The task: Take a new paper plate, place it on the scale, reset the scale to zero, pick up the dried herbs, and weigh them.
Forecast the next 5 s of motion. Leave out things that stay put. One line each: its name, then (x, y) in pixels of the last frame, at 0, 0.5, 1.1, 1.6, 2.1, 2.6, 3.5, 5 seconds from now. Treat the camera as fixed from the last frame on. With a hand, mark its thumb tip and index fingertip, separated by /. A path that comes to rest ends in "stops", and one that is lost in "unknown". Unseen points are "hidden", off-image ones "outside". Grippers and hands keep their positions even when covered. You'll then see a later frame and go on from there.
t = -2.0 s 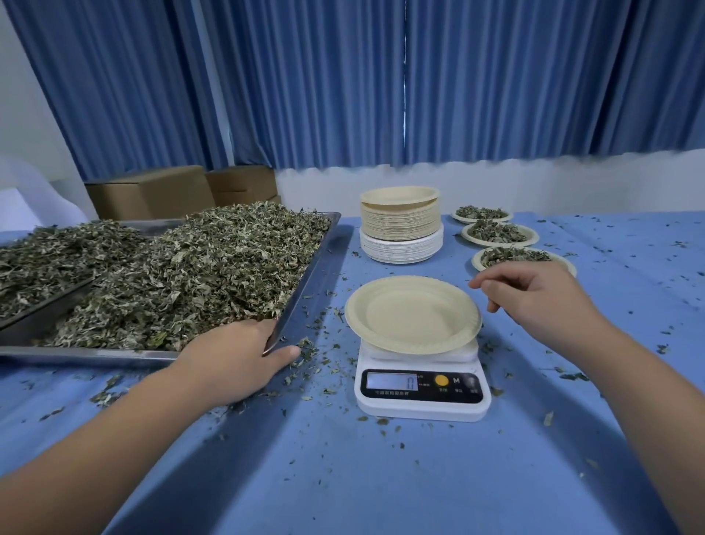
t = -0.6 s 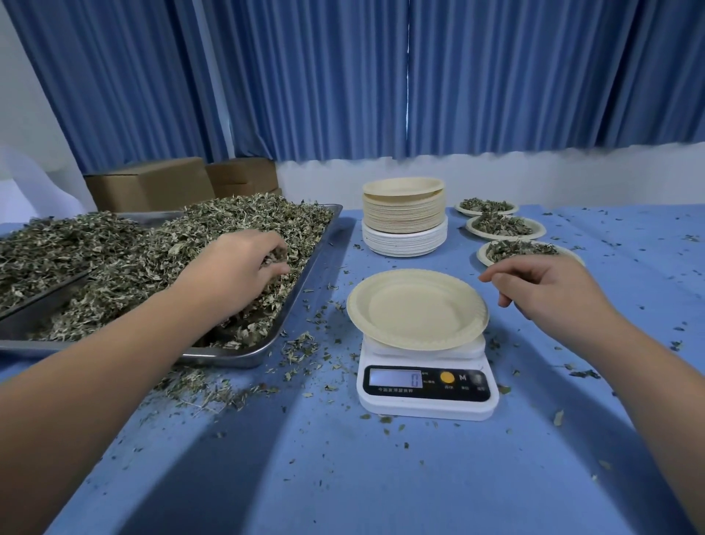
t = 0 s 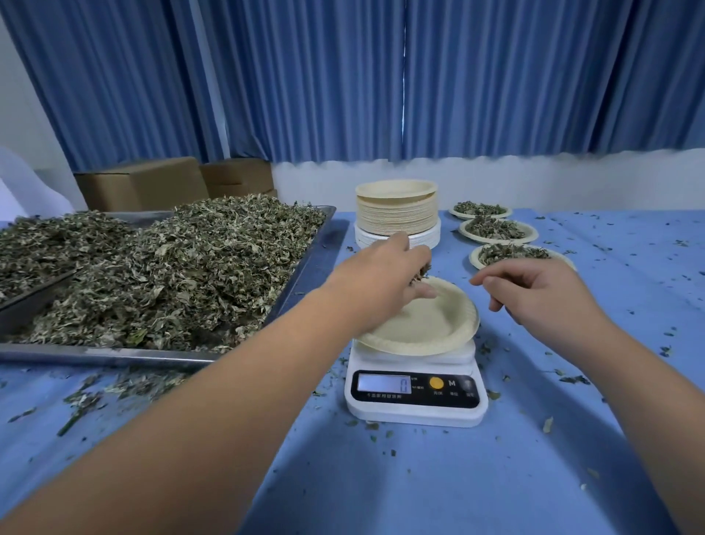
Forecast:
handful of dried herbs: (421, 270) (401, 313) (401, 313) (401, 313) (401, 313) (401, 313) (401, 313) hidden
handful of dried herbs: hidden hidden hidden hidden hidden (229, 303) (357, 225) (400, 293)
left hand: (436, 286)/(418, 264) (405, 260)/(401, 243) (291, 289)/(274, 302) (277, 290)/(264, 306) (277, 340)/(265, 324) (259, 305)/(249, 311) (378, 216)/(372, 235) (298, 265)/(310, 273)
right hand: (487, 277)/(471, 282) (489, 277)/(473, 282) (488, 278)/(472, 283) (487, 280)/(470, 285) (486, 280)/(470, 286) (487, 280)/(470, 285) (489, 279)/(473, 285) (464, 268)/(449, 263)

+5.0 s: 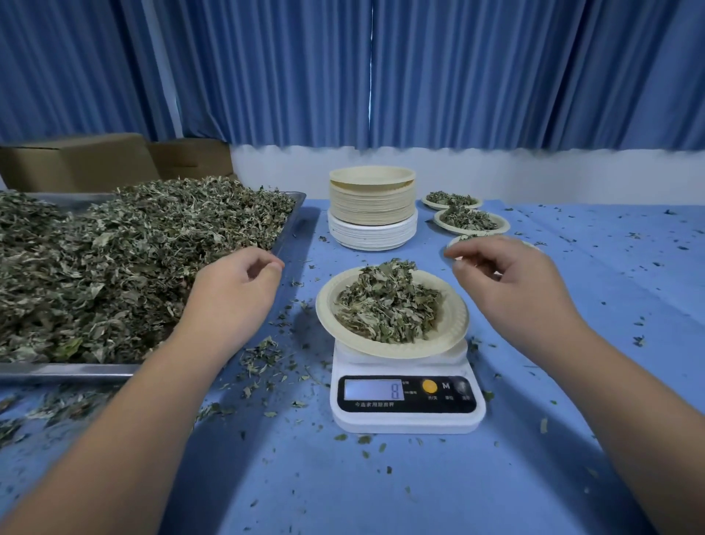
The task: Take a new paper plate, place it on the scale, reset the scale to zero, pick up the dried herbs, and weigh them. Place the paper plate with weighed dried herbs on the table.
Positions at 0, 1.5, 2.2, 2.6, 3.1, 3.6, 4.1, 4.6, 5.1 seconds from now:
beige paper plate: (392, 311) (392, 311) (392, 311) (392, 311) (394, 311) (442, 296) (542, 311) (558, 315) (558, 315)
left hand: (273, 257)/(286, 267) (193, 223)/(220, 228) (248, 242)/(267, 254) (297, 270)/(309, 279) (320, 283)/(314, 313) (360, 266)/(365, 317) (306, 251)/(335, 278) (312, 267)/(333, 287) (316, 278)/(326, 296)
right hand: (456, 262)/(443, 256) (292, 210)/(299, 225) (335, 239)/(328, 252) (473, 262)/(464, 275) (474, 278)/(468, 298) (499, 286)/(499, 288) (604, 316)/(610, 317) (621, 306)/(626, 322) (427, 208)/(424, 218)

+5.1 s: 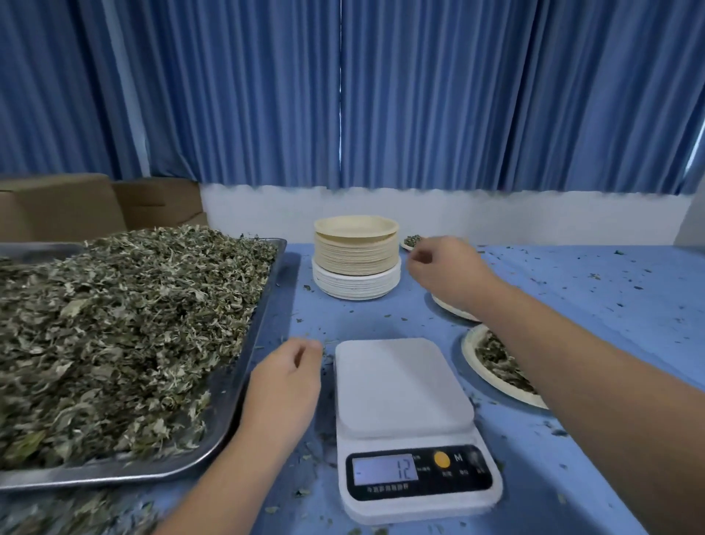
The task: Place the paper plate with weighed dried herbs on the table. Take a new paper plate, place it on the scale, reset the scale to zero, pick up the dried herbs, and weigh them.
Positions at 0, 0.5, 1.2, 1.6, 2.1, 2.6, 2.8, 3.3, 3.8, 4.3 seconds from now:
beige paper plate: (356, 226) (346, 227) (390, 320) (403, 376) stops
left hand: (312, 339)/(322, 357) (313, 338)/(318, 360) (288, 322)/(314, 330) (289, 324)/(309, 326) (248, 312)/(214, 318) (243, 345)/(213, 354) (235, 343)/(209, 366) (232, 361)/(214, 361) (230, 403)/(217, 427) (221, 354)/(213, 375)
right hand: (417, 263)/(414, 272) (366, 235)/(352, 235) (440, 350)/(425, 348) (443, 439)/(437, 409) (464, 355)/(476, 382) (464, 348)/(474, 384) (465, 347)/(474, 385) (463, 347)/(475, 387) (465, 350)/(476, 389) (468, 339)/(479, 381)

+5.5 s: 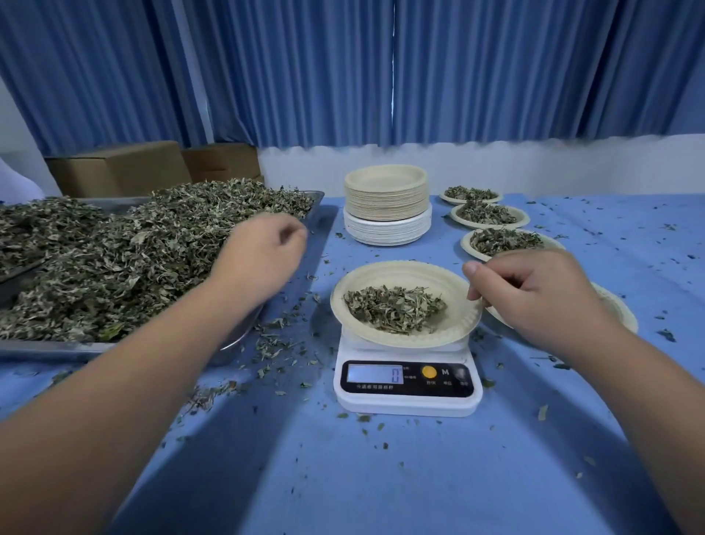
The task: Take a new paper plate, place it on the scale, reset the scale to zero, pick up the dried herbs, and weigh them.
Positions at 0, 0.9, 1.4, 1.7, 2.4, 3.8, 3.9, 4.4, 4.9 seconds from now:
left hand: (299, 225)/(306, 229) (288, 262)/(274, 262) (285, 279)/(270, 281) (286, 300)/(257, 313) (270, 302)/(235, 334) (433, 223)/(428, 238) (401, 207)/(397, 211) (265, 286)/(279, 247) (240, 286)/(267, 262)
right hand: (467, 265)/(473, 303) (459, 270)/(467, 309) (457, 270)/(467, 311) (467, 264)/(475, 305) (467, 265)/(473, 305) (475, 255)/(485, 296) (477, 254)/(487, 295) stops

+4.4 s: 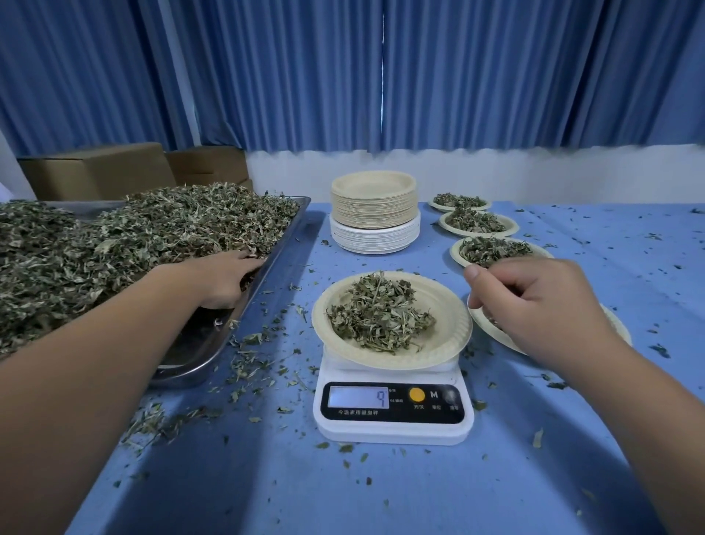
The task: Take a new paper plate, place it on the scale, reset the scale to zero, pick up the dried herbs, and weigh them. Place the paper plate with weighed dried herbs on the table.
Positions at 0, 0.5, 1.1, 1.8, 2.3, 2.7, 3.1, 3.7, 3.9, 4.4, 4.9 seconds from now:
beige paper plate: (392, 319) (392, 319) (392, 319) (381, 288) (376, 192) (393, 143) (399, 160) (405, 207) (404, 202) (420, 203) (420, 203)
left hand: (244, 297)/(261, 256) (216, 297)/(248, 272) (274, 263)/(291, 246) (308, 290)/(324, 298) (326, 181)/(340, 175) (355, 131)/(368, 122) (367, 146)/(373, 141) (342, 149)/(349, 146) (336, 150)/(343, 144) (318, 164)/(328, 153) (296, 214)/(309, 202)
right hand: (468, 268)/(478, 313) (468, 269)/(483, 312) (458, 287)/(462, 286) (457, 285)/(458, 309) (422, 176)/(420, 177) (433, 132)/(430, 136) (426, 170)/(425, 168) (425, 209)/(423, 205) (426, 199)/(427, 210) (426, 168)/(422, 168) (454, 195)/(452, 196)

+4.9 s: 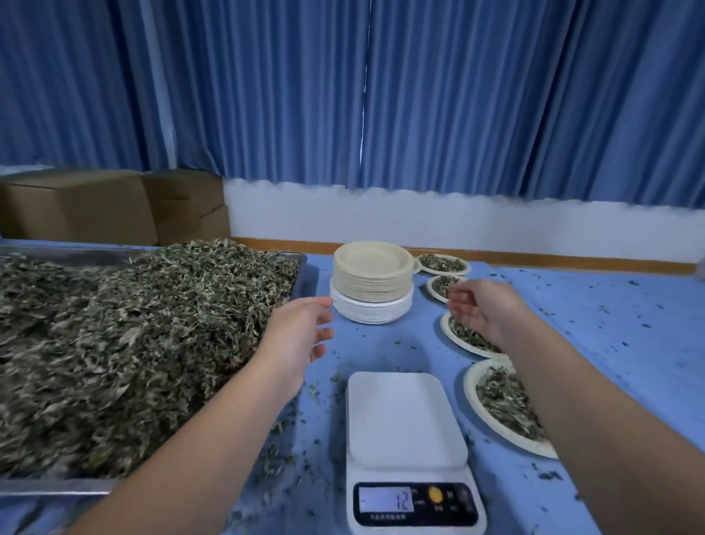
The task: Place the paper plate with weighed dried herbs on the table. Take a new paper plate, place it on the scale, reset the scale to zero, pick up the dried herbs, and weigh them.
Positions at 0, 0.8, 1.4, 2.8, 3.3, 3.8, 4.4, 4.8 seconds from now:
beige paper plate: (373, 259) (373, 259) (367, 257) (401, 411) (408, 413) stops
left hand: (321, 311)/(333, 302) (327, 379)/(340, 372) (329, 381)/(341, 371) (320, 373)/(328, 361) (296, 354)/(279, 331) (281, 420)/(257, 413) (266, 449)/(244, 426) (257, 424)/(239, 436)
right hand: (453, 289)/(453, 293) (378, 267)/(373, 263) (380, 272)/(378, 273) (441, 450)/(422, 441) (458, 386)/(460, 401) stops

